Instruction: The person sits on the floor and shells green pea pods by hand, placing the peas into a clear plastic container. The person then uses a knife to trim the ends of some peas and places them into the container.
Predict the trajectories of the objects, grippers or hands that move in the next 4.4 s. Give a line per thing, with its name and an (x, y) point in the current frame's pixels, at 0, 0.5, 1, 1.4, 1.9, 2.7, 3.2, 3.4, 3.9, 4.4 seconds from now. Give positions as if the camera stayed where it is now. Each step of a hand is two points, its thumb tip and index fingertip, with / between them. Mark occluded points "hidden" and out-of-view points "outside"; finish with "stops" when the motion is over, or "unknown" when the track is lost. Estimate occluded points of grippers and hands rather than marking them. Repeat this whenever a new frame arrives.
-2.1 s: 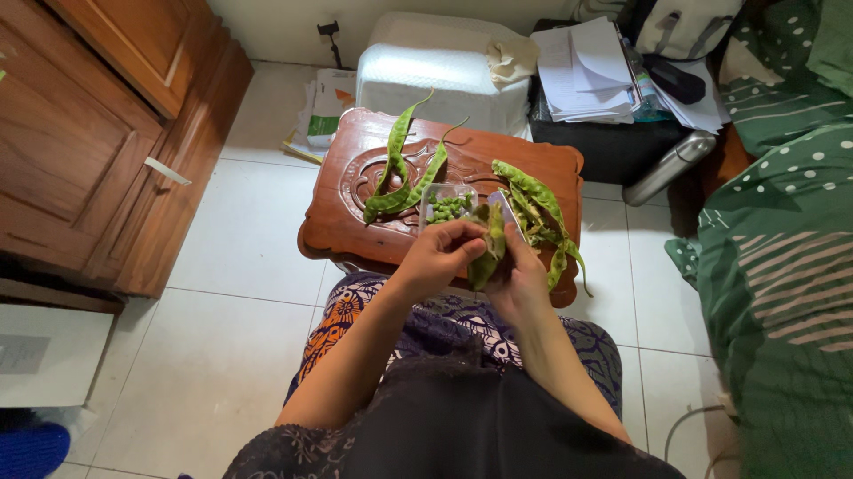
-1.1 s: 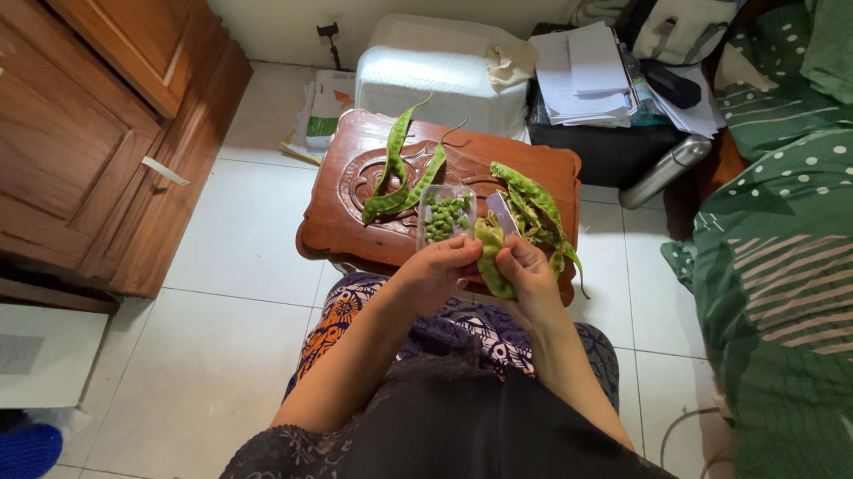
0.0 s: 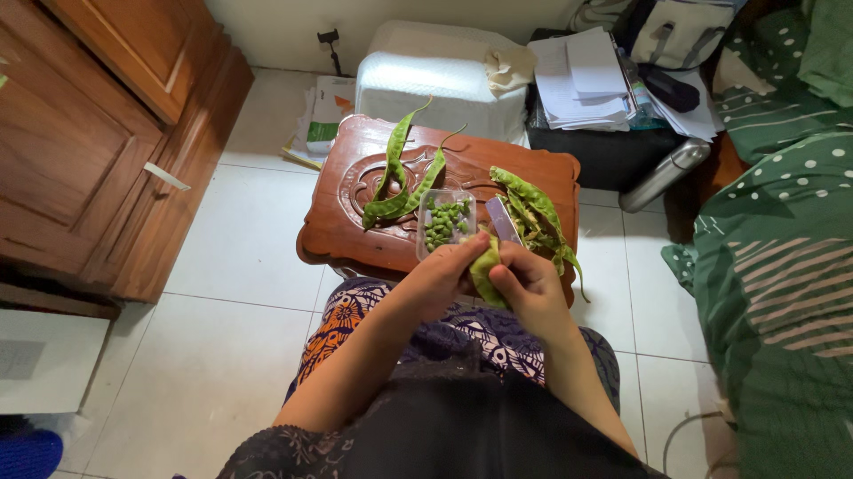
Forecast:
green bean pod: (485, 271) (478, 255) (479, 266) (494, 259) (488, 261) (484, 285) (475, 290) (474, 286) (471, 280) (469, 274)
left hand: (477, 236)/(491, 264) (456, 241)/(473, 260) (477, 259)/(478, 240) (484, 261)/(482, 249) (478, 257)/(478, 249) (489, 266)/(481, 251) (480, 255)/(478, 261) (478, 252)/(477, 255) (474, 244)/(479, 251) (467, 237)/(471, 244)
right hand: (496, 272)/(483, 270) (465, 272)/(469, 238) (482, 272)/(483, 243) (489, 273)/(505, 241) (490, 272)/(488, 250) (503, 253)/(498, 255) (518, 245)/(495, 255) (516, 240)/(493, 250) (506, 243)/(491, 250) (495, 242)/(500, 225)

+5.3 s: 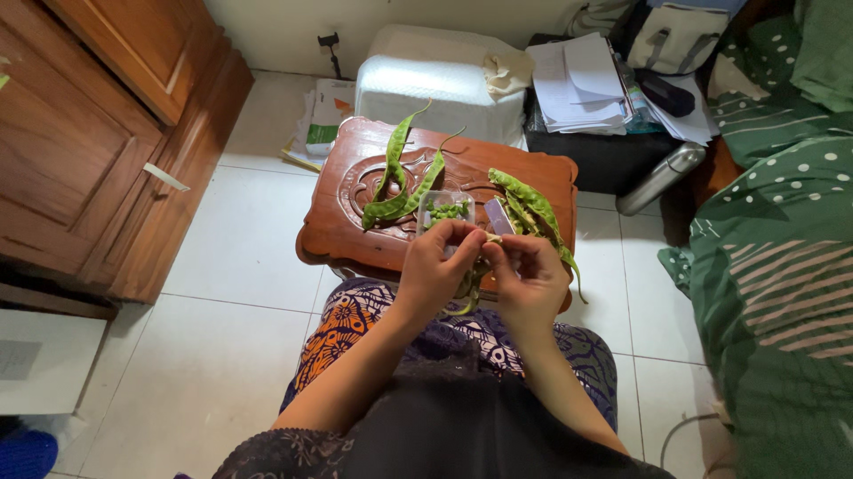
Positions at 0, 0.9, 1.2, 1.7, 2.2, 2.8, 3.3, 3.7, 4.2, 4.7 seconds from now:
left hand: (481, 234)/(478, 234) (477, 245)/(475, 237) (476, 243)/(472, 238) (475, 246)/(471, 240) (485, 251)/(479, 245) (475, 243)/(474, 241) (475, 240)/(471, 230) (467, 235)/(459, 235) (466, 246)/(449, 247) (471, 244)/(454, 246)
right hand: (490, 247)/(503, 240) (492, 245)/(502, 237) (494, 244)/(504, 236) (486, 252)/(499, 236) (495, 249)/(506, 242) (489, 245)/(498, 231) (488, 239)/(498, 231) (488, 237)/(487, 228) (478, 255)/(482, 242) (486, 246)/(485, 240)

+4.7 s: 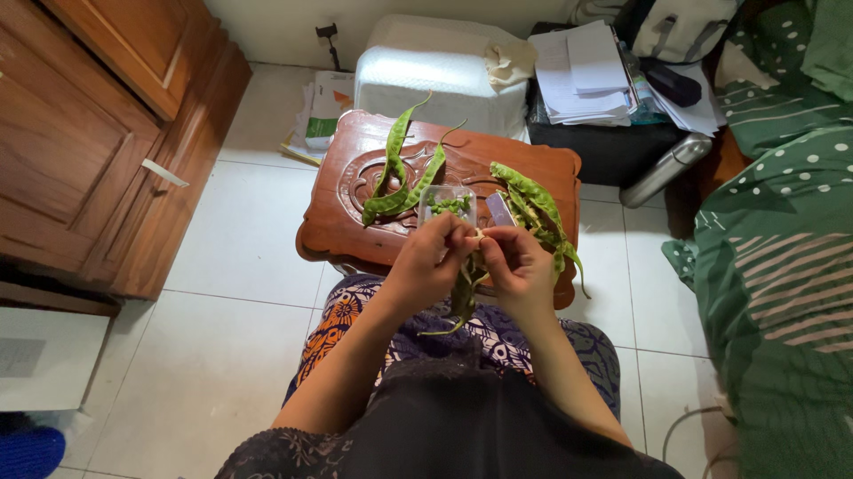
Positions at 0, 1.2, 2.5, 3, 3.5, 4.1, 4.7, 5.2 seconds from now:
green bean pod: (465, 282) (469, 278) (472, 271) (468, 277) (458, 274) (451, 275) (409, 261) (413, 262)
left hand: (472, 241)/(455, 243) (470, 237)/(461, 240) (478, 242)/(472, 223) (472, 246)/(471, 231) (464, 248)/(469, 232) (460, 241)/(471, 234) (399, 208)/(407, 200) (397, 209)/(405, 201)
right hand: (488, 243)/(486, 236) (505, 239)/(498, 235) (491, 240)/(488, 230) (494, 234)/(485, 230) (484, 235)/(477, 227) (486, 238)/(473, 235) (464, 218)/(464, 211) (491, 208)/(490, 205)

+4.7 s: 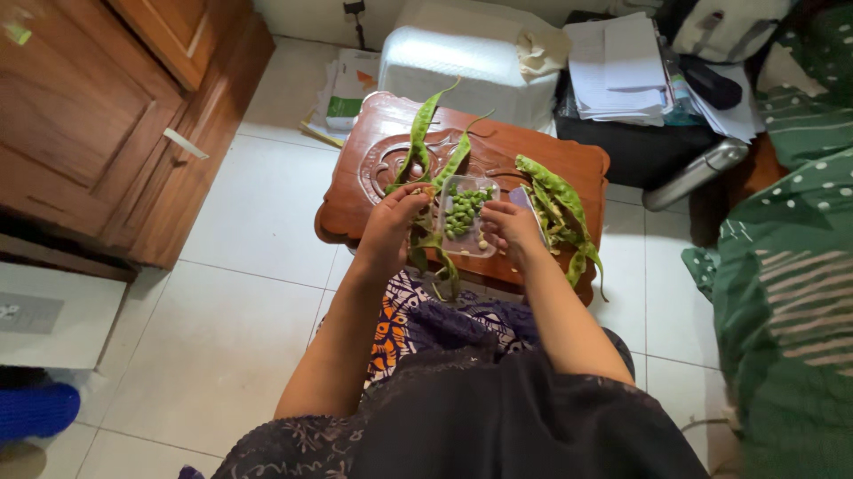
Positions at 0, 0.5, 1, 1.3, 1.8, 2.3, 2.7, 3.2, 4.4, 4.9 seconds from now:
green bean pod: (429, 249) (433, 250) (457, 240) (481, 237) (487, 220) (493, 204) (488, 236) (502, 259) (506, 259) (504, 274)
left hand: (423, 195)/(431, 186) (421, 195)/(429, 188) (438, 194)/(449, 190) (452, 197)/(462, 193) (449, 193)/(462, 180) (459, 214)/(453, 192) (492, 240)/(498, 219) (490, 229)/(504, 227) (482, 238)/(500, 235) (492, 240)/(512, 234)
right hand: (484, 210)/(484, 203) (512, 201)/(512, 198) (622, 211)/(597, 231) (513, 236)/(508, 216) (518, 236)/(516, 231) (546, 221)/(540, 210) (511, 242)/(505, 235) (536, 239)/(514, 243) (512, 269)/(536, 238) (546, 245)/(534, 236)

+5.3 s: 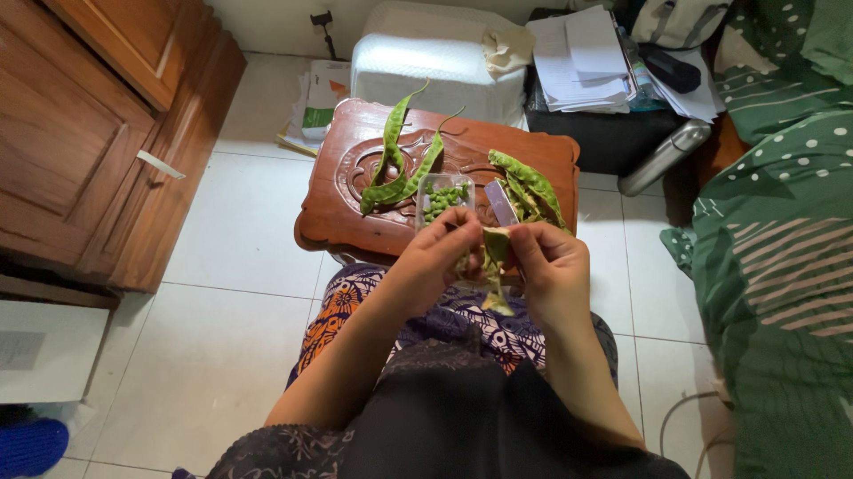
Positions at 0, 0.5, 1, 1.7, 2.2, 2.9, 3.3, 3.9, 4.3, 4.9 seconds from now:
green bean pod: (489, 262) (480, 267) (481, 263) (468, 273) (461, 268) (470, 236) (474, 238) (482, 225) (474, 253) (464, 265)
left hand: (475, 224)/(482, 227) (480, 241)/(486, 238) (475, 242)/(483, 236) (459, 253)/(464, 243) (458, 245)/(455, 238) (476, 213)/(477, 206) (478, 219)/(482, 216) (483, 220)/(480, 212) (473, 216)/(477, 228) (483, 237)/(481, 236)
right hand: (522, 230)/(503, 237) (523, 247)/(511, 235) (517, 229)/(502, 238) (501, 250)/(485, 249) (489, 253)/(475, 243) (498, 211)/(494, 208) (489, 214)/(490, 199) (500, 211)/(497, 203) (501, 223)/(493, 204) (497, 222)/(485, 217)

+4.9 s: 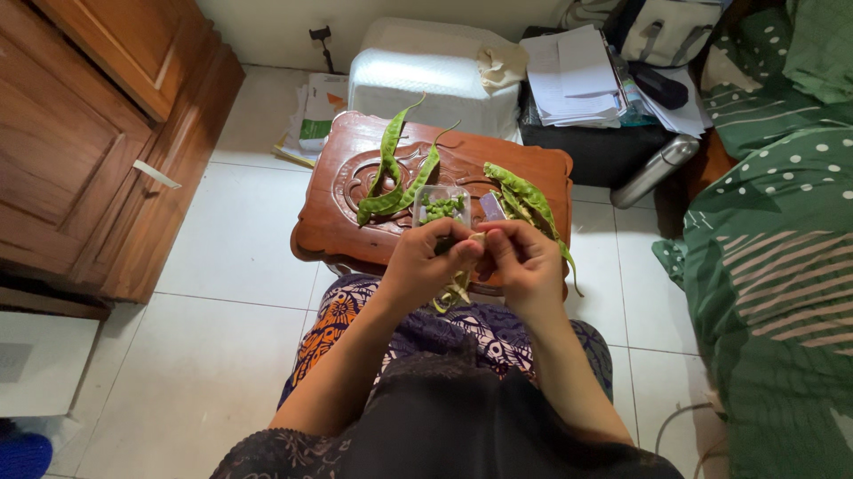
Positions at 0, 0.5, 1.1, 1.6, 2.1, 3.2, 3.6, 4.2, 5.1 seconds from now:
green bean pod: (460, 275) (468, 267) (472, 261) (498, 253) (471, 278) (471, 278) (478, 274) (475, 279) (472, 283)
left hand: (477, 248)/(476, 247) (472, 242)/(478, 242) (479, 239)/(474, 226) (444, 211)/(454, 218) (445, 231)/(459, 249) (460, 236)/(460, 239) (466, 238)/(469, 243) (465, 238)/(474, 244) (462, 245)/(472, 248)
right hand: (492, 234)/(480, 229) (500, 229)/(487, 231) (504, 228)/(496, 224) (543, 228)/(534, 229) (497, 252)/(489, 253) (468, 253)/(472, 251) (482, 255)/(480, 256) (488, 258)/(482, 264) (494, 250)/(479, 266)

